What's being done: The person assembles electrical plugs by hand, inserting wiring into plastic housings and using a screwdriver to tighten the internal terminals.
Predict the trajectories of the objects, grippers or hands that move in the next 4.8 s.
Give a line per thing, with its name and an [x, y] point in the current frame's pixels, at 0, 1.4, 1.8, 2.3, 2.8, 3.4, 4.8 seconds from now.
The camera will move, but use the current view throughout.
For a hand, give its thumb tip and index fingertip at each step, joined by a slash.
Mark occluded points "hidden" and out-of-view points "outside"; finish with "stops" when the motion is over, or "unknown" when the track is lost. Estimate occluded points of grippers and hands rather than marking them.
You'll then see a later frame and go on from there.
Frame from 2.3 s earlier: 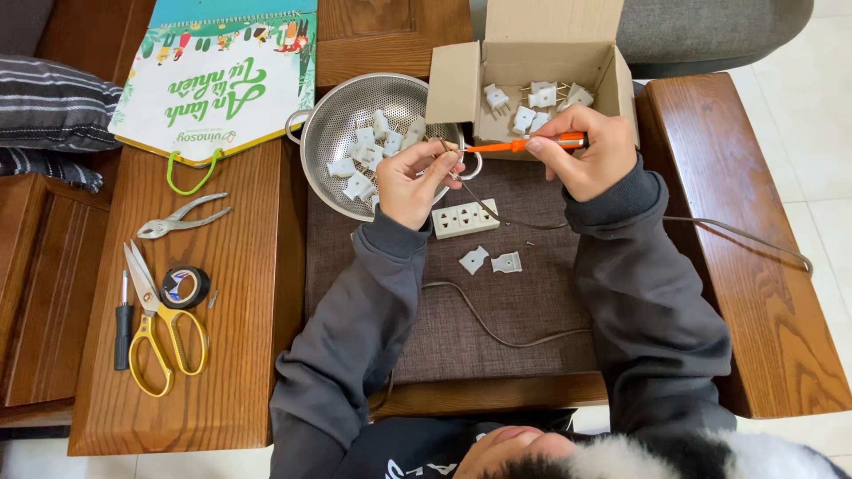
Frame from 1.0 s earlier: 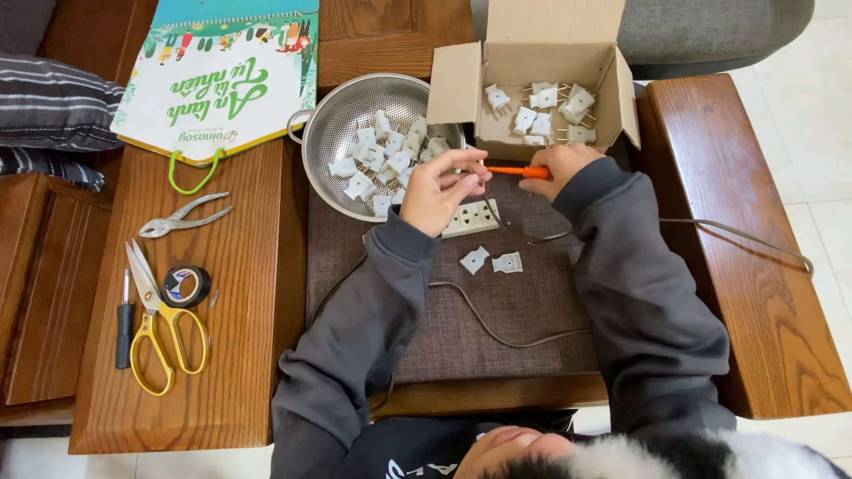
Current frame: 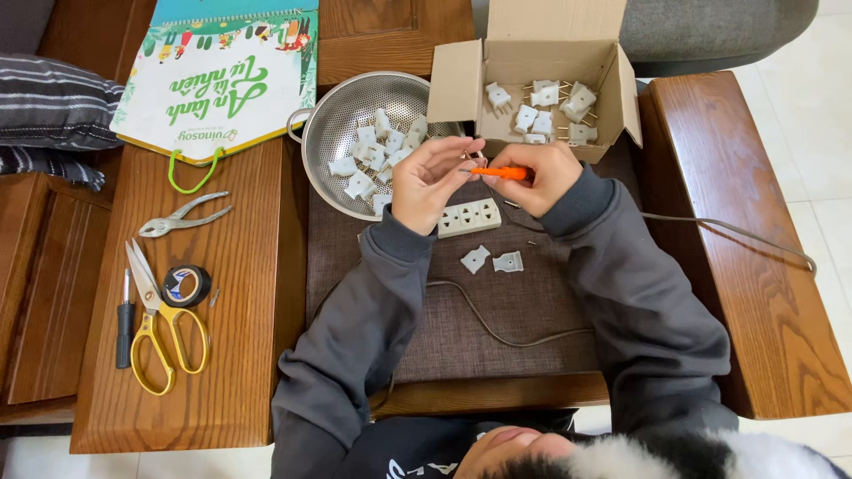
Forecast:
orange screwdriver: [501, 172] [516, 148] stops
brass plug pin: [470, 156] [448, 142] [448, 142] [452, 144] [448, 140] stops
left hand: [475, 163]/[469, 137] [456, 152]/[458, 142] [457, 151]/[459, 141] [462, 154]/[462, 146] [455, 151]/[451, 141] [448, 147]/[448, 136] [448, 147]/[449, 137]
right hand: [490, 177]/[488, 173] [514, 150]/[512, 143] [514, 152]/[512, 144] [516, 153]/[517, 142] [520, 149]/[525, 128] [518, 141]/[518, 139] [546, 129]/[532, 119]

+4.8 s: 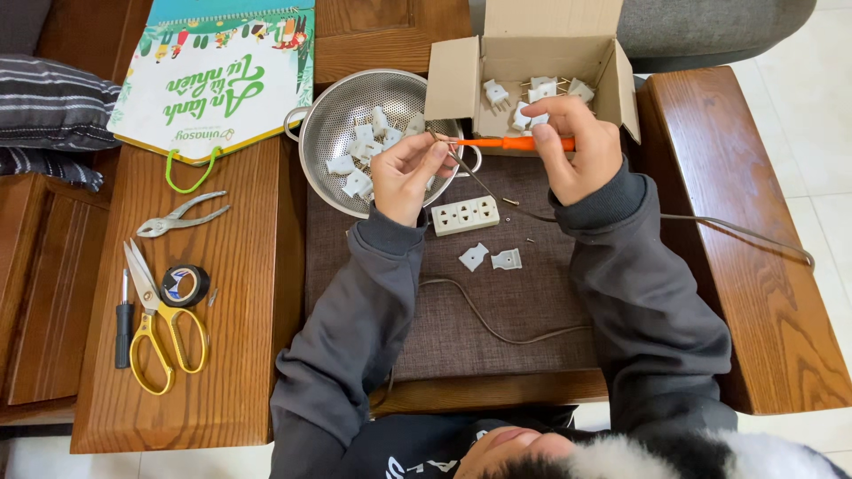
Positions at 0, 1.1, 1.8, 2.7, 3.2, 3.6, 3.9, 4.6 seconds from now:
right hand: [542, 125]/[528, 116] [524, 133]/[528, 113] [521, 139]/[520, 129] [527, 130]/[533, 119] [526, 136]/[533, 125] [528, 135]/[532, 124] [527, 128]/[528, 126] [521, 136]/[529, 123]

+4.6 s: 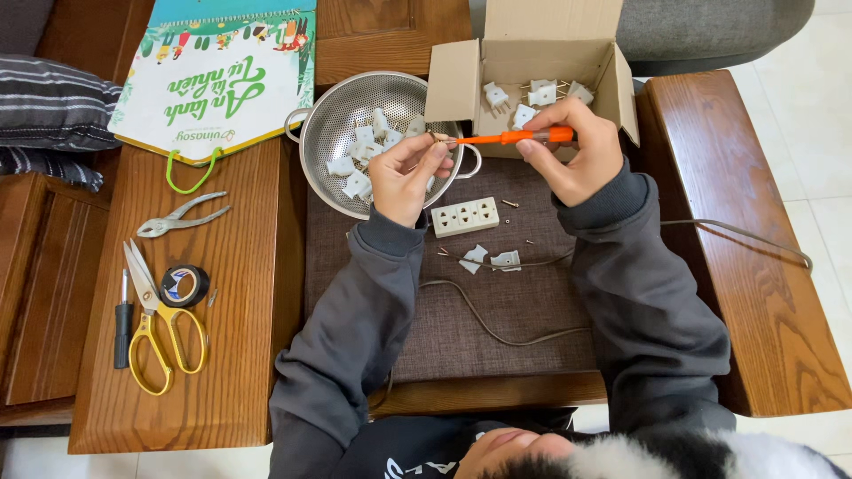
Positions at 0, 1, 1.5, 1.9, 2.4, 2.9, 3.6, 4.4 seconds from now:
orange screwdriver: [513, 137] [514, 143] [512, 143] [503, 149] [503, 176] [498, 193] [505, 182] [534, 152]
brass plug pin: [441, 137] [442, 137] [441, 138] [438, 137] [442, 139] [447, 150] [453, 155] hidden
brass plug pin: [510, 202] [510, 202] [510, 202] [510, 202] [510, 202] [510, 198] [511, 192] [483, 152]
left hand: [445, 145]/[444, 135] [444, 146]/[445, 136] [443, 148]/[443, 137] [442, 146]/[443, 137] [446, 146]/[450, 141] [449, 154]/[453, 146] [457, 152]/[453, 141] [474, 168]/[471, 150]
right hand: [521, 138]/[529, 125] [515, 142]/[520, 135] [515, 145]/[519, 137] [504, 156]/[502, 142] [510, 186]/[510, 178] [501, 207]/[504, 188] [516, 197]/[519, 183] [487, 161]/[493, 152]

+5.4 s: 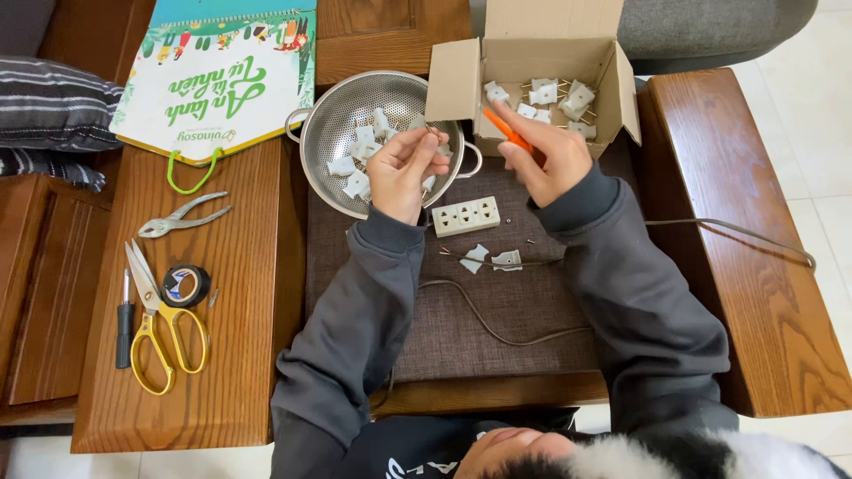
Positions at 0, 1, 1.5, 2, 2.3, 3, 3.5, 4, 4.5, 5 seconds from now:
orange screwdriver: [507, 130] [501, 148] [502, 149] [509, 153] [510, 155] [497, 156] [518, 174] [508, 161] [494, 206] [494, 206]
brass plug pin: [433, 130] [440, 133] [438, 130] [439, 131] [445, 134] [445, 132] [455, 136] [459, 139] [469, 156] hidden
left hand: [432, 138]/[434, 130] [441, 142]/[436, 130] [435, 139]/[433, 127] [435, 141]/[435, 124] [440, 143]/[440, 127] [441, 143]/[440, 127] [450, 148]/[450, 127] [452, 148]/[454, 128] [465, 159]/[471, 141] [452, 233]/[460, 241]
right hand: [506, 145]/[499, 108] [493, 148]/[493, 145] [491, 148]/[491, 146] [489, 153]/[489, 145] [491, 150]/[491, 146] [501, 161]/[499, 155] [519, 185]/[520, 171] [510, 170]/[510, 150] [465, 258]/[465, 241] [469, 264]/[473, 251]

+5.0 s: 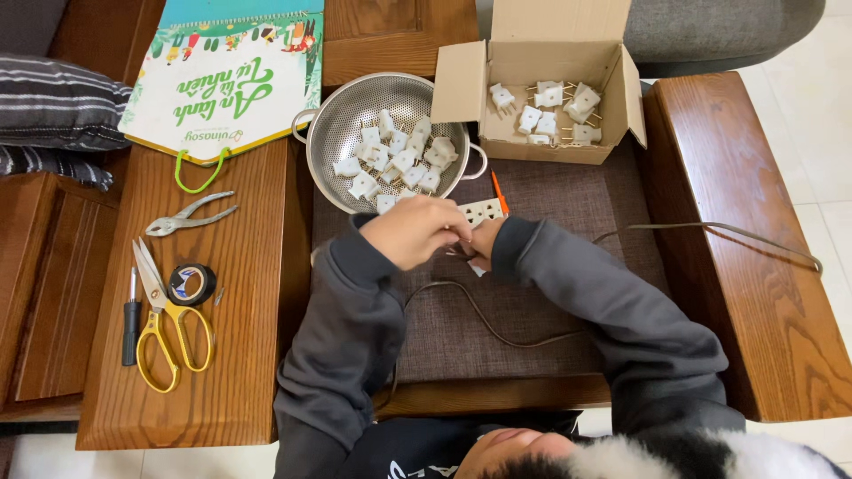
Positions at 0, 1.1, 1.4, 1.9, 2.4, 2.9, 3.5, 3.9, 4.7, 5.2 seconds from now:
brown electrical cord: [704, 225] [703, 221] [701, 228] [692, 228] [672, 232] [667, 239] [699, 246] stops
left hand: [457, 234]/[464, 242] [477, 206]/[483, 209] [469, 162]/[474, 147] [441, 142]/[450, 135] [364, 116]/[371, 103] [377, 119]/[371, 96] [476, 169]/[477, 155] [479, 175]/[479, 162] stops
right hand: [472, 266]/[476, 253] [499, 168]/[495, 148] [486, 173]/[482, 163] [476, 174]/[475, 165] [480, 170]/[479, 168] [470, 174]/[465, 169] [484, 163]/[483, 142] [484, 163]/[486, 157] [492, 153]/[487, 153] [487, 156]/[487, 160]

